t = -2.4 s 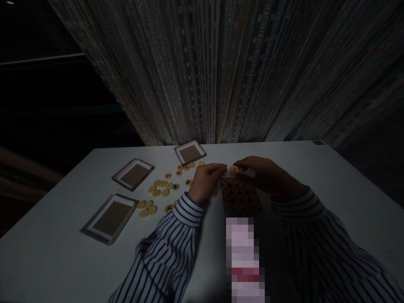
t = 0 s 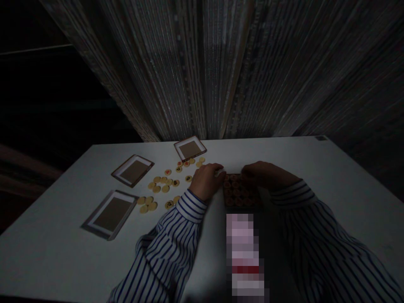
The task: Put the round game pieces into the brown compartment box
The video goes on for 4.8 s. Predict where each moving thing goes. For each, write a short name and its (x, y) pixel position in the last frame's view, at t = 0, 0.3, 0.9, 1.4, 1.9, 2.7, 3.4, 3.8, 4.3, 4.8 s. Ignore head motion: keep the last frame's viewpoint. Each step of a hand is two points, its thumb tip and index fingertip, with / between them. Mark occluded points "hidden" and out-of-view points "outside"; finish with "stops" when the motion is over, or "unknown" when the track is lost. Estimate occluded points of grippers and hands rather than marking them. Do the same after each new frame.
left hand: (225, 172)/(223, 168) (225, 172)/(223, 168) (224, 172)/(222, 168) (224, 172)/(222, 168) (224, 172)/(222, 168) (224, 173)/(222, 168) (225, 172)/(223, 168) (221, 172)/(222, 170) (220, 171)/(221, 172) (222, 174)/(222, 177)
right hand: (247, 178)/(244, 179) (246, 178)/(245, 179) (248, 179)/(244, 179) (247, 179)/(243, 180) (247, 179)/(242, 180) (246, 179)/(240, 179) (245, 178)/(240, 178) (246, 169)/(243, 170) (248, 167)/(246, 168) (246, 166)/(246, 168)

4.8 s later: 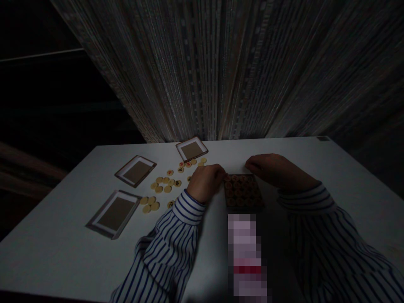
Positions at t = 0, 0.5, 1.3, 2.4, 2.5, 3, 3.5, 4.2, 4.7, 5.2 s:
round wooden game piece with red character: (182, 164) (182, 164) (182, 164) (182, 164) (182, 164) hidden hidden hidden (180, 164) (179, 155)
left hand: (224, 174)/(224, 177) (222, 170)/(221, 174) (184, 152)/(185, 154) (160, 150)/(161, 151) (161, 152)/(162, 153) (175, 162)/(175, 159) (179, 163)/(179, 160) (179, 163)/(179, 161) (179, 163)/(179, 160) (178, 156)/(178, 149)
right hand: (247, 166)/(248, 169) (248, 163)/(246, 165) (245, 146)/(240, 140) (217, 154)/(213, 149) (216, 155)/(212, 150) (204, 157)/(201, 154) (195, 153)/(196, 155) (196, 154)/(200, 156) (192, 151)/(196, 154) (193, 150)/(197, 152)

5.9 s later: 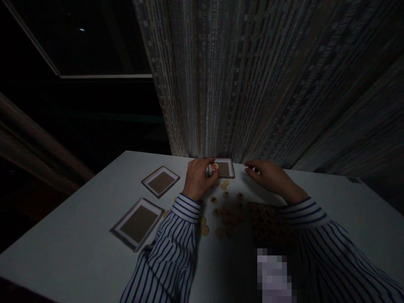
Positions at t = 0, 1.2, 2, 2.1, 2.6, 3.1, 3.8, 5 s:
round wooden game piece with red character: (215, 167) (268, 180) (292, 189) (292, 190) (294, 195) (295, 206) (291, 208) (290, 196)
left hand: (216, 170)/(215, 161) (270, 184)/(270, 172) (294, 194)/(299, 177) (294, 195)/(300, 178) (297, 199)/(303, 183) (272, 245)/(264, 226) (281, 272)/(267, 245) (294, 203)/(290, 198)
right hand: (247, 170)/(244, 167) (309, 190)/(297, 182) (306, 188)/(297, 190) (304, 188)/(296, 190) (302, 194)/(299, 194) (299, 205)/(298, 206) (297, 207)/(296, 207) (300, 197)/(296, 198)

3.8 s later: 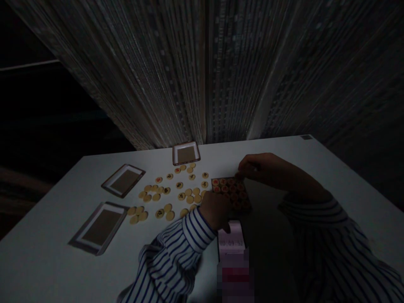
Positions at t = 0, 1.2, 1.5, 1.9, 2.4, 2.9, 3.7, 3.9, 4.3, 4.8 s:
round wooden game piece with red character: (239, 176) (235, 164) (235, 165) (234, 165) (233, 164) (233, 163) (232, 166) (233, 168) (240, 172) (241, 177)
left hand: (233, 232)/(225, 213) (235, 171)/(234, 167) (233, 169)/(233, 166) (233, 168)/(235, 165) (232, 166)/(232, 163) (231, 165)/(232, 162) (231, 167)/(232, 164) (232, 169)/(235, 167) (223, 168)/(225, 165) (220, 168)/(222, 168)
right hand: (238, 174)/(240, 174) (237, 164)/(238, 166) (236, 165)/(236, 166) (236, 164)/(235, 166) (236, 166)/(233, 164) (236, 170)/(231, 164) (234, 171)/(230, 166) (235, 173)/(232, 170) (239, 175)/(239, 175) (243, 179)/(241, 180)

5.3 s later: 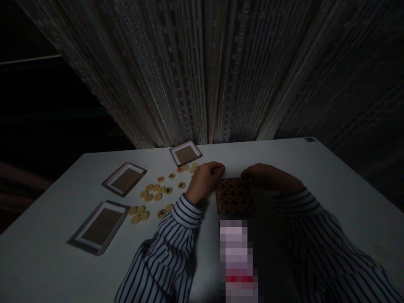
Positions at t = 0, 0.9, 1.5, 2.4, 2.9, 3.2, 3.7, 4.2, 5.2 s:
left hand: (223, 169)/(225, 170) (223, 169)/(225, 171) (223, 170)/(225, 172) (222, 172)/(223, 172) (226, 182)/(228, 180) (226, 186)/(228, 185) (227, 186)/(228, 185) (226, 186)/(227, 186) (216, 189)/(218, 185)
right hand: (247, 181)/(243, 182) (248, 180)/(241, 181) (248, 181)/(242, 182) (248, 181)/(242, 182) (247, 181)/(240, 181) (247, 181)/(240, 181) (247, 180)/(240, 182) (246, 180)/(240, 181) (252, 187)/(247, 184)

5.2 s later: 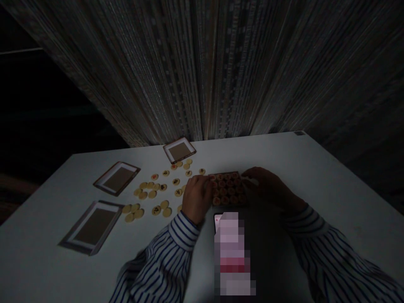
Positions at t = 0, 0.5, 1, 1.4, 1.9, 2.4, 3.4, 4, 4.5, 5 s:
left hand: (209, 183)/(212, 179) (207, 191)/(210, 186) (208, 191)/(211, 187) (208, 192)/(211, 188) (208, 192)/(211, 188) (208, 192)/(211, 188) (209, 193)/(211, 189) (210, 193)/(212, 189) (194, 183)/(195, 182) (165, 176)/(168, 177)
right hand: (244, 180)/(240, 178) (242, 184)/(238, 183) (242, 185)/(237, 184) (242, 184)/(236, 182) (242, 184)/(236, 183) (243, 185)/(240, 180) (243, 184)/(237, 181) (244, 183)/(238, 180) (251, 175)/(250, 178) (248, 164)/(243, 167)

